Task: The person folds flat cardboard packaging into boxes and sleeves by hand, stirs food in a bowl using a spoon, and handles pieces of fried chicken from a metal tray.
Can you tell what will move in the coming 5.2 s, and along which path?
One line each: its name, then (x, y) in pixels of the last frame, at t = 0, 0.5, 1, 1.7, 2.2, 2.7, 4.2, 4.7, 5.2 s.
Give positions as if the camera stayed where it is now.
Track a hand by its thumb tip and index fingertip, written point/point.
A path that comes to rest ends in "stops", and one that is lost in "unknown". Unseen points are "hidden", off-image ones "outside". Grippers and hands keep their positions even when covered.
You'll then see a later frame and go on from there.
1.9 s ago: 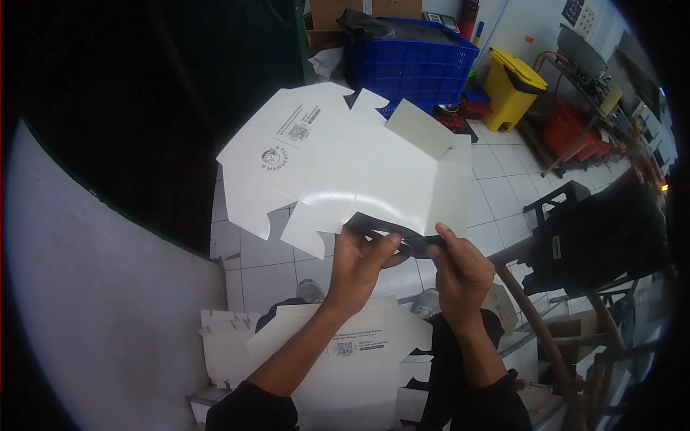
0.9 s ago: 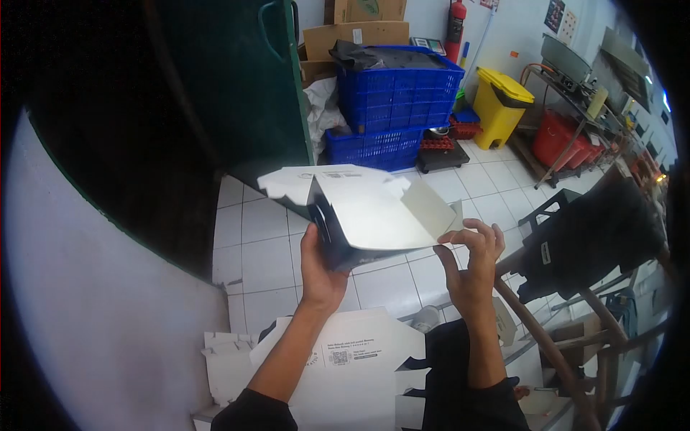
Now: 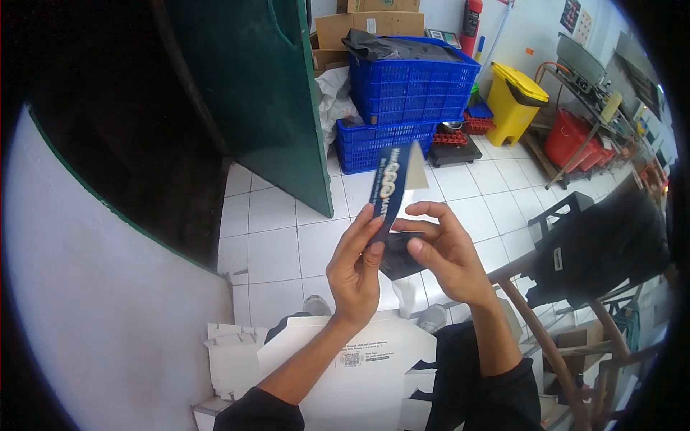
blue and orange cardboard food box: (397, 210) (408, 223) (414, 224) (413, 224) (420, 224) (428, 211) (390, 226) (398, 212) (373, 225)
left hand: (384, 245)/(378, 216) (406, 257)/(366, 207) (390, 256)/(361, 216) (380, 253)/(344, 213) (382, 253)/(350, 210) (334, 224)/(359, 209) (338, 222)/(365, 219) (332, 224)/(332, 213) (331, 222)/(341, 211)
right hand: (413, 246)/(408, 211) (413, 237)/(406, 220) (412, 238)/(411, 228) (405, 260)/(408, 247) (412, 267)/(417, 242) (403, 274)/(388, 258) (470, 274)/(456, 216) (435, 267)/(437, 227) (411, 268)/(420, 220)

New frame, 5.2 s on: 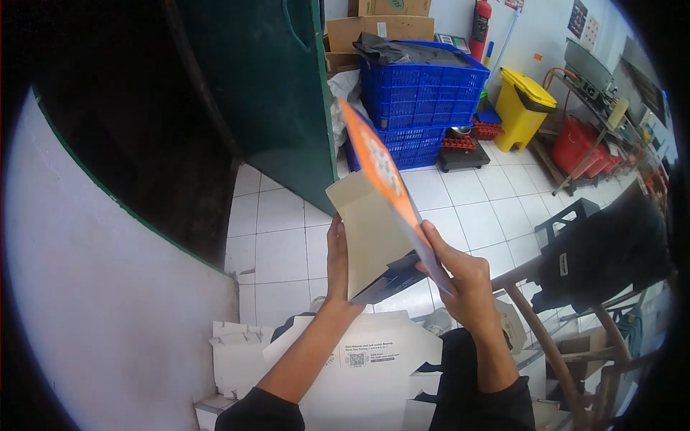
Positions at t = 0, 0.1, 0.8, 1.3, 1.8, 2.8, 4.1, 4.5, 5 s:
blue and orange cardboard food box: (386, 226) (394, 220) (447, 190) (441, 189) (412, 197) (399, 210) (438, 238) (462, 232) (457, 243)
left hand: (345, 223)/(353, 212) (343, 221)/(355, 212) (403, 247)/(354, 207) (405, 250)/(358, 211) (409, 256)/(357, 209) (306, 227)/(333, 207) (430, 280)/(414, 226) (434, 276)/(423, 229) (418, 256)/(417, 236)
right hand: (421, 269)/(432, 221) (422, 265)/(440, 220) (443, 245)/(452, 226) (434, 242)/(444, 226) (419, 249)/(419, 231) (445, 287)/(440, 261) (493, 226)/(456, 216) (459, 250)/(457, 232) (433, 264)/(431, 249)

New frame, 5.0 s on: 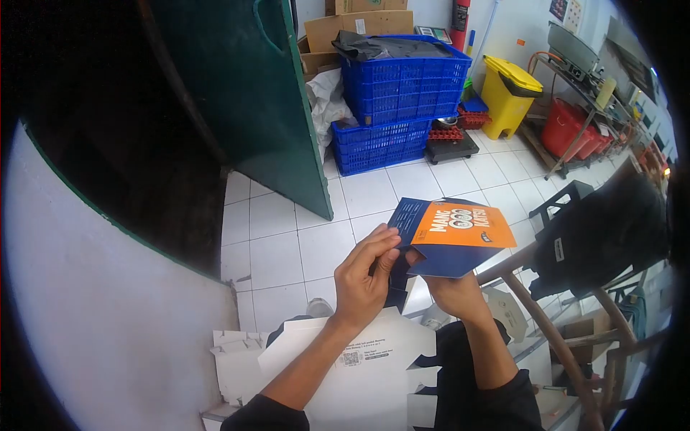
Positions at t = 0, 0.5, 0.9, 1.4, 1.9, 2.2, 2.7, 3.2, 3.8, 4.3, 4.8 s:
blue and orange cardboard food box: (440, 237) (433, 234) (422, 243) (431, 235) (433, 241) (424, 242) (442, 249) (440, 248) (429, 247) (420, 256) (429, 262)
left hand: (400, 254)/(397, 233) (406, 275)/(392, 218) (401, 269)/(393, 219) (395, 258)/(382, 214) (398, 262)/(395, 220) (404, 260)/(390, 217) (399, 256)/(380, 213) (401, 260)/(382, 217) (377, 249)/(358, 214) (371, 239)/(364, 228) (376, 240)/(367, 222)
right hand: (416, 260)/(413, 245) (432, 240)/(424, 225) (427, 247)/(432, 229) (417, 250)/(425, 233) (422, 256)/(432, 234) (422, 249)/(426, 235) (410, 265)/(420, 243) (405, 268)/(402, 247) (498, 207)/(480, 195) (474, 231)/(468, 200) (491, 242)/(482, 212)

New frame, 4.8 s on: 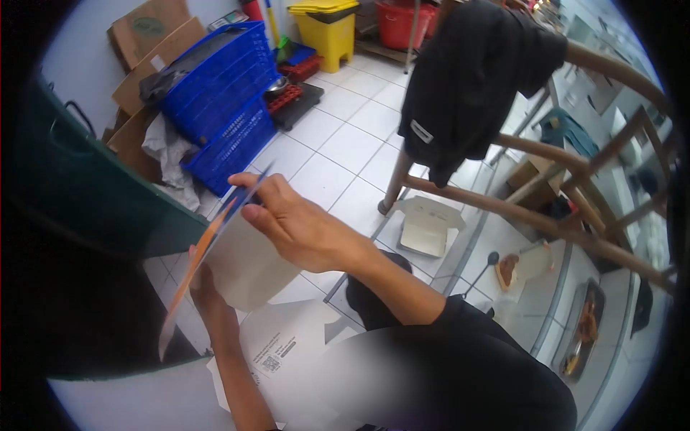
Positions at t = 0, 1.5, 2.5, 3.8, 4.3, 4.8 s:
blue and orange cardboard food box: (237, 259) (228, 304) stops
blue and orange cardboard food box: (291, 361) (291, 361) (304, 383) (168, 224) (185, 257) (167, 268)
left hand: (208, 262)/(201, 249) outside outside (159, 292)/(174, 285) (158, 303)/(183, 280) (143, 314)/(150, 287)
right hand: (250, 211)/(244, 184) (368, 325)/(359, 298) (387, 394)/(381, 362) (215, 216)/(208, 203) (232, 236)/(239, 236) (229, 251)/(231, 219)

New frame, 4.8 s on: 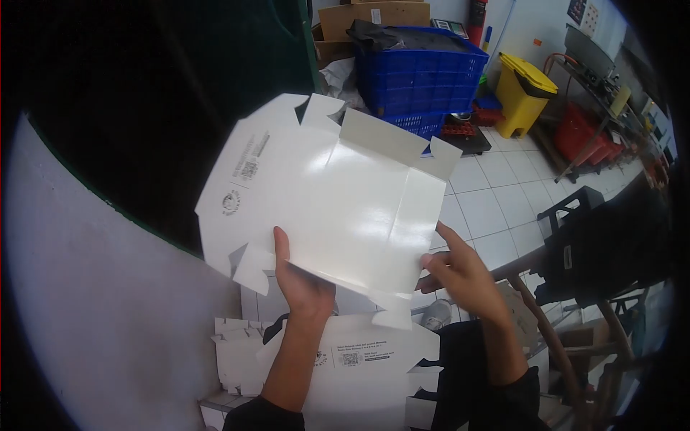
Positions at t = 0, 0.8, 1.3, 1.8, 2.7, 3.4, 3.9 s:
blue and orange cardboard food box: (329, 205) (312, 209) (324, 206) (333, 196) (339, 190) (396, 226) (411, 207)
left hand: (278, 229)/(305, 209) (284, 237)/(305, 222) (290, 237)/(331, 221) (376, 255)/(365, 240) (384, 253)/(380, 243) (410, 272)/(356, 210) (417, 276)/(404, 228)
right hand: (433, 251)/(438, 221) (396, 292)/(400, 231) (397, 271)/(397, 241) (394, 280)/(386, 244) (398, 272)/(392, 239) (417, 278)/(425, 220) (443, 277)/(443, 216)

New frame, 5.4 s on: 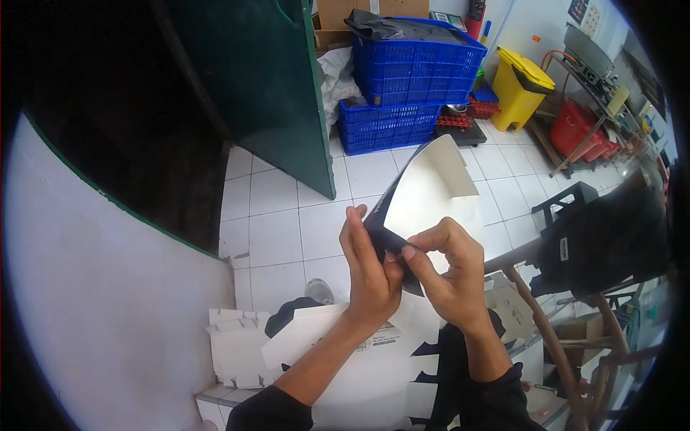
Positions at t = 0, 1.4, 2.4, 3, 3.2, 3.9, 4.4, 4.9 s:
blue and orange cardboard food box: (423, 210) (405, 190) (405, 186) (429, 170) (432, 171) (410, 176) (362, 200) (394, 197)
left hand: (393, 248)/(349, 208) (306, 211)/(344, 212) (324, 221)/(319, 195) (391, 235)/(344, 206) (397, 237)/(343, 201) (396, 246)/(343, 202) (296, 214)/(324, 201) (264, 218)/(295, 191)
right hand: (412, 252)/(416, 244) (528, 207)/(525, 193) (427, 251)/(427, 219) (430, 235)/(437, 209) (431, 233)/(439, 206) (417, 242)/(414, 221) (420, 275)/(415, 255) (452, 280)/(443, 274)

